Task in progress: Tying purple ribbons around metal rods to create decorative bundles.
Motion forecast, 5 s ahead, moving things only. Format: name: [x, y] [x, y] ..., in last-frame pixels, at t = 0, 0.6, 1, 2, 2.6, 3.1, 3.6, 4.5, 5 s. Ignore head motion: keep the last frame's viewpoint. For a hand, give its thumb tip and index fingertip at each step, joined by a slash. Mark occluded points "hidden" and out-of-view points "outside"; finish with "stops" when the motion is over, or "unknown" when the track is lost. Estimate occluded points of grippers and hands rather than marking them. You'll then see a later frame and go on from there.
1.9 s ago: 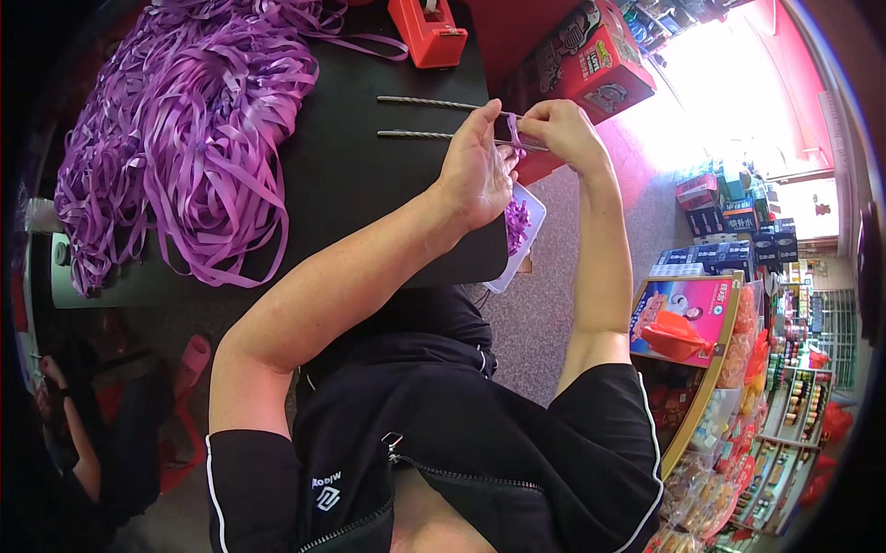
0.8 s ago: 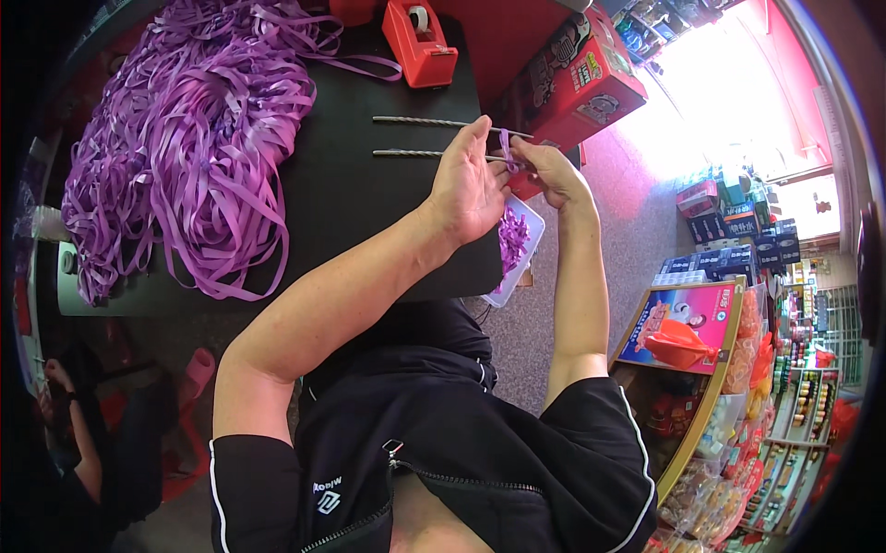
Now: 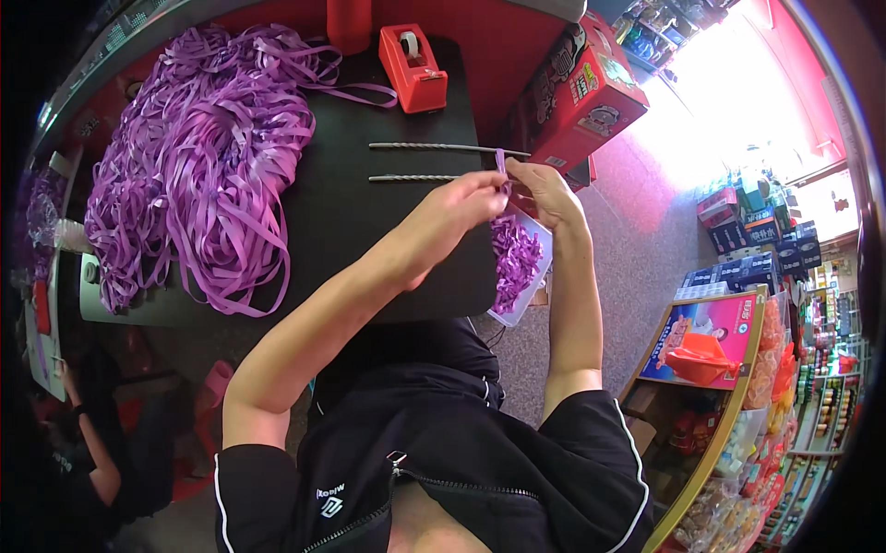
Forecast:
left hand: [501, 197]/[504, 183] [426, 284]/[434, 262] [428, 287]/[436, 264] [426, 292]/[436, 268] [425, 289]/[434, 268] [431, 292]/[437, 268] [433, 298]/[439, 278] [240, 382]/[242, 357] [254, 394]/[259, 376]
right hand: [515, 159]/[508, 173] [500, 153]/[493, 150] [514, 150]/[503, 154] [507, 154]/[499, 151] [554, 220]/[561, 212] [540, 105]/[535, 92] [406, 45]/[406, 40] [216, 168]/[240, 159] [209, 178]/[211, 159]

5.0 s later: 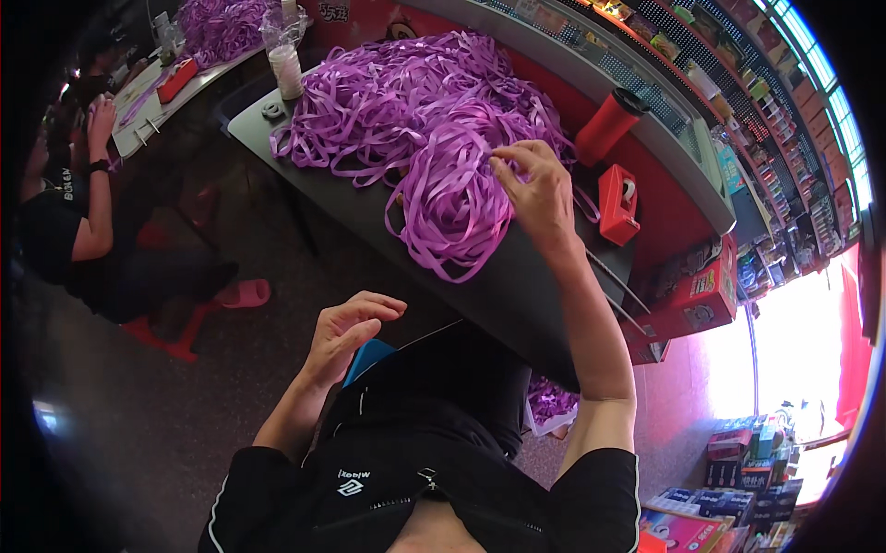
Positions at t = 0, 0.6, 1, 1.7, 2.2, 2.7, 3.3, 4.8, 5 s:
purple ribbon: [487, 166] [495, 378] [588, 431] [644, 300] [637, 314] [623, 307] [619, 307] [593, 308] [583, 318]
left hand: [378, 327]/[395, 318] [483, 399]/[500, 368] [546, 412]/[551, 406] [615, 293]/[616, 286] [641, 298]/[641, 292] [634, 297]/[632, 294] stops
right hand: [493, 165]/[498, 155] [526, 397]/[525, 377] [646, 422]/[650, 410] [653, 304]/[652, 295] [638, 317]/[639, 312] [622, 311]/[623, 309] [613, 306]/[612, 302] [563, 341]/[561, 341] [546, 338]/[542, 341]

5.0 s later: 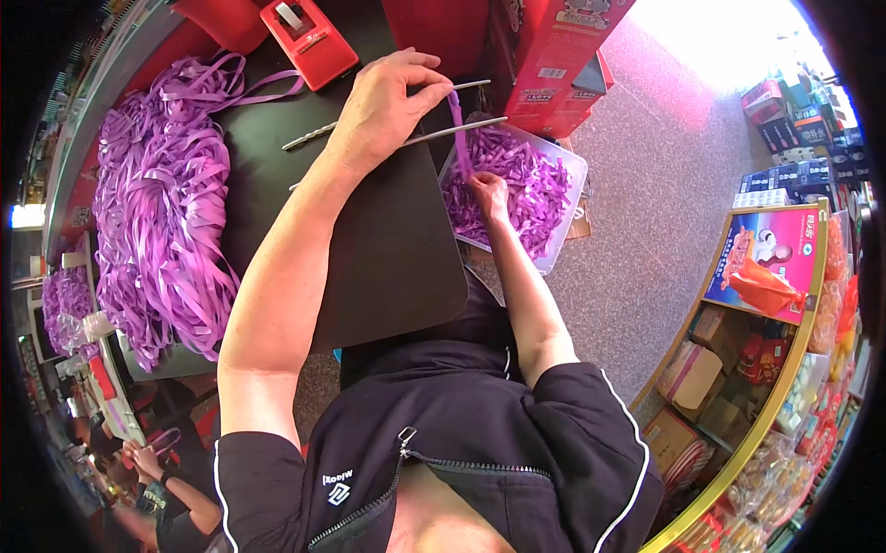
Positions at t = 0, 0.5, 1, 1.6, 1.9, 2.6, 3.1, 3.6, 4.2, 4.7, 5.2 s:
purple ribbon: [461, 138] [459, 147] [473, 173] [473, 188] [480, 217] [484, 192] [475, 185] [486, 231] [459, 30] [456, 52] [468, 106]
left hand: [447, 88]/[443, 82] [444, 87]/[438, 81] [441, 85]/[436, 80] [440, 78]/[437, 73] [444, 77]/[444, 76] [456, 77]/[448, 73] [459, 82]/[452, 73] [457, 78]/[454, 75] [452, 82]/[452, 77] [438, 105]/[448, 90] [427, 102]/[439, 86]
right hand: [466, 175]/[470, 178] [462, 206]/[474, 187] [487, 256]/[498, 231] [495, 294]/[494, 284] [501, 341]/[501, 333] [512, 307]/[503, 288] [494, 316]/[482, 301] [519, 376]/[497, 366] unknown

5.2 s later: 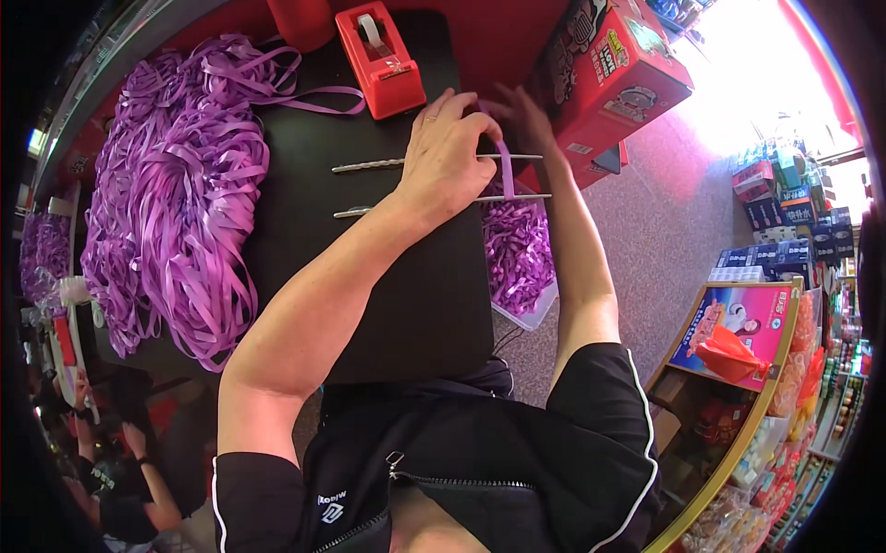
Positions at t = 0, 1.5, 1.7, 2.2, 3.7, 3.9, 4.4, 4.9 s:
purple ribbon: [505, 166] [524, 161] [514, 138] [520, 172] [509, 236] [516, 238] [517, 189] [513, 146]
left hand: [483, 160]/[496, 146] [491, 156]/[507, 149] [488, 160]/[502, 146] [491, 156]/[512, 137] [488, 156]/[506, 147] stops
right hand: [520, 91]/[493, 91] [633, 119]/[586, 67] [565, 65]/[537, 44] [538, 140]/[519, 123] [536, 332]/[519, 299] [545, 345]/[528, 308] [612, 230]/[591, 156] [547, 78]/[526, 58]

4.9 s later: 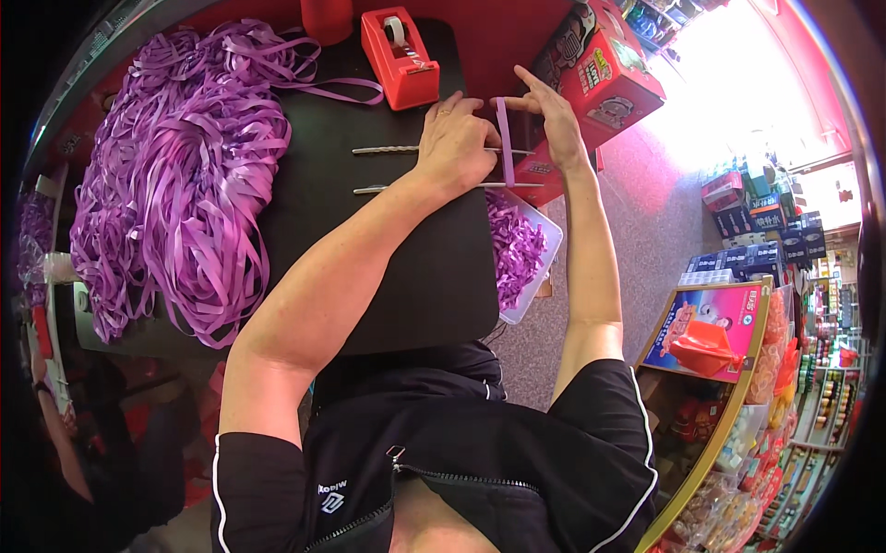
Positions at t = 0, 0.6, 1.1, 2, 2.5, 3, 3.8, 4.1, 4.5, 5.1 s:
purple ribbon: [505, 144] [508, 168] [506, 168] [506, 167] [510, 171] [507, 180] [501, 195] [499, 197] hidden hidden
left hand: [483, 155]/[494, 143] [485, 153]/[499, 143] [485, 149]/[496, 140] [479, 121]/[490, 129] [475, 136]/[500, 143] unknown
right hand: [538, 85]/[519, 68] [526, 181]/[515, 160] [550, 202]/[528, 184] [553, 180]/[530, 172] [468, 43]/[460, 52] [429, 35]/[438, 44] [452, 68]/[456, 77] [446, 69]/[449, 81] [441, 71]/[442, 87] [445, 72]/[444, 86]

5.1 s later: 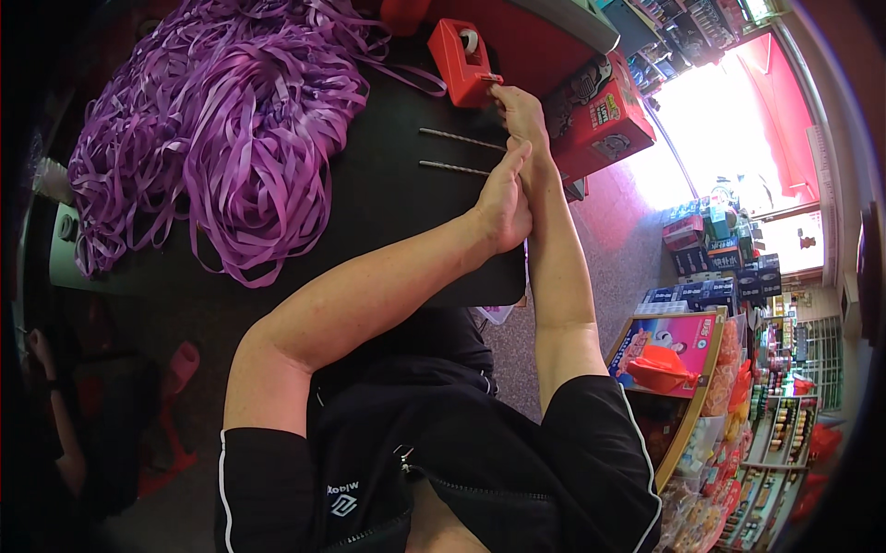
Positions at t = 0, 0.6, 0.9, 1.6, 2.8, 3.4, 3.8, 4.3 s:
piece of clear tape: [494, 82] [551, 151] [549, 172] hidden hidden hidden hidden hidden
left hand: [523, 143]/[549, 150] [533, 153]/[540, 156] [544, 158]/[548, 164] [548, 171]/[550, 173] [525, 152]/[535, 147] [525, 152]/[535, 145] [525, 156]/[530, 151] [520, 157]/[530, 151]
right hand: [494, 86]/[489, 98] [561, 148]/[551, 151] [559, 177]/[553, 181] [568, 169]/[548, 170] [533, 168]/[533, 177] [529, 179]/[536, 181] [528, 183]/[510, 171] [533, 180]/[520, 180]

